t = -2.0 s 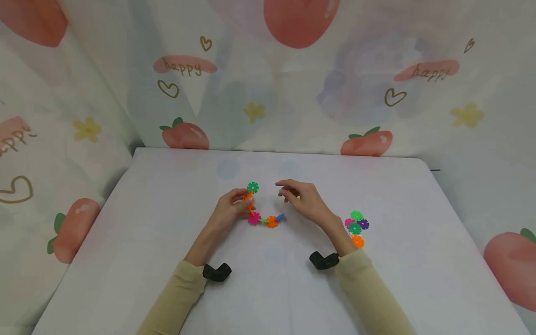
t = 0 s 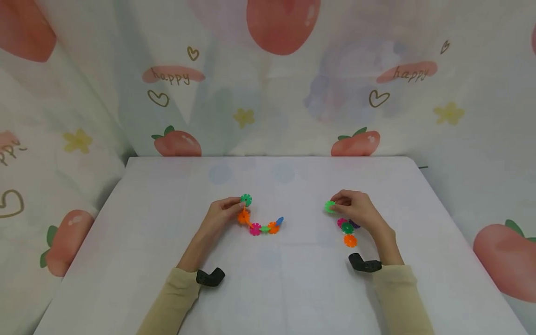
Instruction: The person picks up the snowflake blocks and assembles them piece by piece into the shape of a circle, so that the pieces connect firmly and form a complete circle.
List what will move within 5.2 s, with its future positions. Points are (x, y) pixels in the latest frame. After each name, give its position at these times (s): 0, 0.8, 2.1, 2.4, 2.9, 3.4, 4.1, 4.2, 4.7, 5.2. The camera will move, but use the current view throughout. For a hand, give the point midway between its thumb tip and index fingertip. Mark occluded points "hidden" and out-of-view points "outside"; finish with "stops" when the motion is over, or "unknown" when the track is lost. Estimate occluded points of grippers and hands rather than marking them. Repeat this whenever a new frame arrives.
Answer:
light green snowflake block: (330, 207) (289, 201) (256, 199) (256, 201) (248, 195) (243, 202) (246, 203) stops
teal green snowflake block: (348, 228) (348, 228) (348, 228) (348, 228) (348, 228) (347, 228) (346, 227) (346, 227) (331, 219) (304, 206)
right hand: (340, 205) (300, 200) (267, 198) (267, 200) (282, 196) (318, 209) (353, 226) (354, 228) (340, 218) (313, 205)

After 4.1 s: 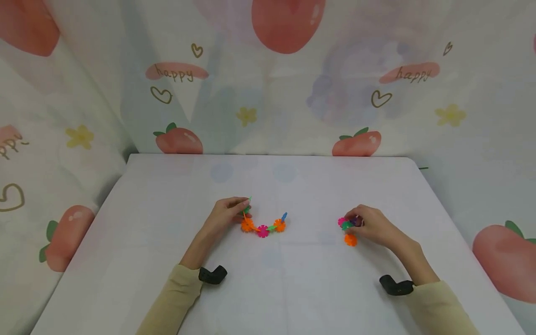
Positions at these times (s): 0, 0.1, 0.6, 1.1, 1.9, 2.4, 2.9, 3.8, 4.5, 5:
teal green snowflake block: (347, 226) (347, 227) (333, 218) (305, 205) (270, 198) (258, 198) (258, 199) (240, 195) (247, 198) (250, 199)
white snowflake block: hidden hidden (348, 232) (348, 232) (348, 232) (348, 232) (348, 232) (348, 232) (343, 226) (318, 212)
right hand: (354, 226) (355, 228) (341, 217) (314, 204) (279, 196) (266, 196) (267, 195) (335, 211) (352, 226) (326, 210)

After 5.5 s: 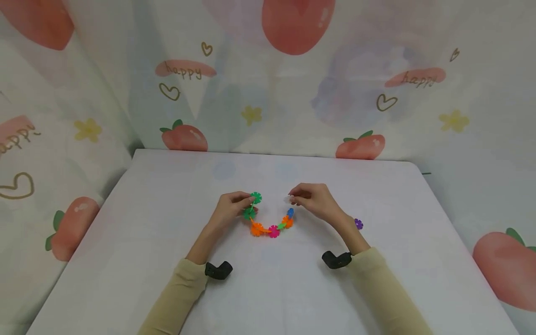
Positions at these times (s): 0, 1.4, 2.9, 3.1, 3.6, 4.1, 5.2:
light green snowflake block: (253, 206) (254, 207) (249, 216) stops
teal green snowflake block: (255, 197) (258, 200) (252, 209) stops
white snowflake block: (289, 199) (265, 197) hidden hidden hidden hidden (257, 204)
pink snowflake block: (344, 223) (344, 223) (344, 223) (344, 224) (337, 216) (308, 207) (265, 199)
right hand: (299, 198) (277, 197) (348, 215) (352, 220) (345, 217) (318, 206) (276, 197)

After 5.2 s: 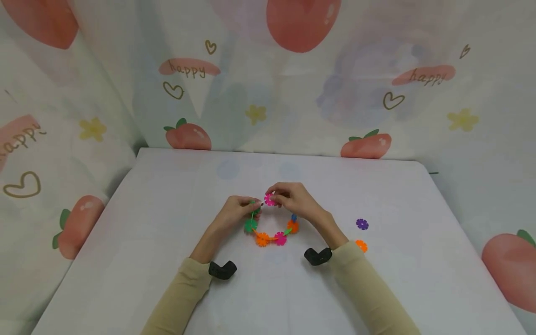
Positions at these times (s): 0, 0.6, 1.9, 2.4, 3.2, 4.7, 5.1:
multicolored snowflake block chain: (280, 238) (284, 240) (287, 220) (287, 219) (288, 220) (288, 228) (288, 227)
teal green snowflake block: (255, 212) (256, 209) (250, 214) (248, 215) (250, 216) (248, 220) (248, 222)
white snowflake block: (261, 204) (260, 198) (252, 204) (251, 205) (252, 205) (250, 211) (249, 213)
pink snowflake block: (270, 199) (265, 193) (254, 196) (253, 197) (254, 198) (254, 205) (254, 206)
orange snowflake block: (361, 246) hidden (360, 246) (338, 229) (280, 198) (260, 199) (259, 199)
left hand: (272, 205) (269, 200) (264, 197) (261, 197) (262, 198) (266, 200) (266, 202)
right hand: (280, 197) (291, 192) (368, 245) (346, 229) (289, 198) (308, 199) (340, 208)

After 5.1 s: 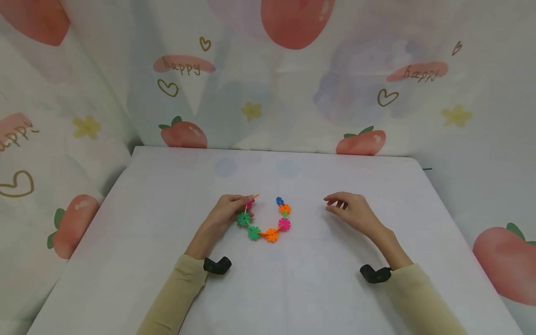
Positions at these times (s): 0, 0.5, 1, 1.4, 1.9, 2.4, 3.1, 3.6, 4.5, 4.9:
purple snowflake block: (357, 219) (356, 219) (349, 219) (324, 208) (296, 198) (273, 194) (267, 195) (264, 194) (267, 198) (268, 199)
right hand: (335, 204) (364, 214) (360, 218) (336, 208) (307, 198) (283, 193) (276, 192) (273, 192) (292, 206) (289, 205)

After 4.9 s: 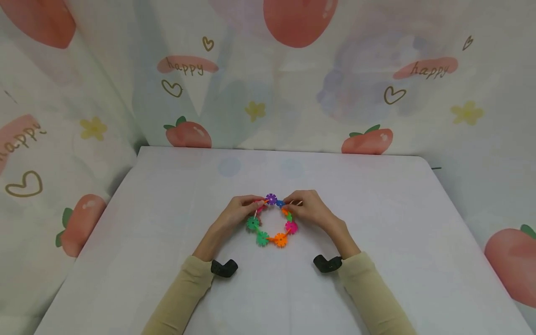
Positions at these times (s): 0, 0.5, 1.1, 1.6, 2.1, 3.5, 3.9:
multicolored snowflake block chain: (291, 228) (295, 239) (299, 235) (297, 235) stops
left hand: (274, 201) (274, 205) (276, 205) (302, 236) (308, 233) (299, 235) (299, 240)

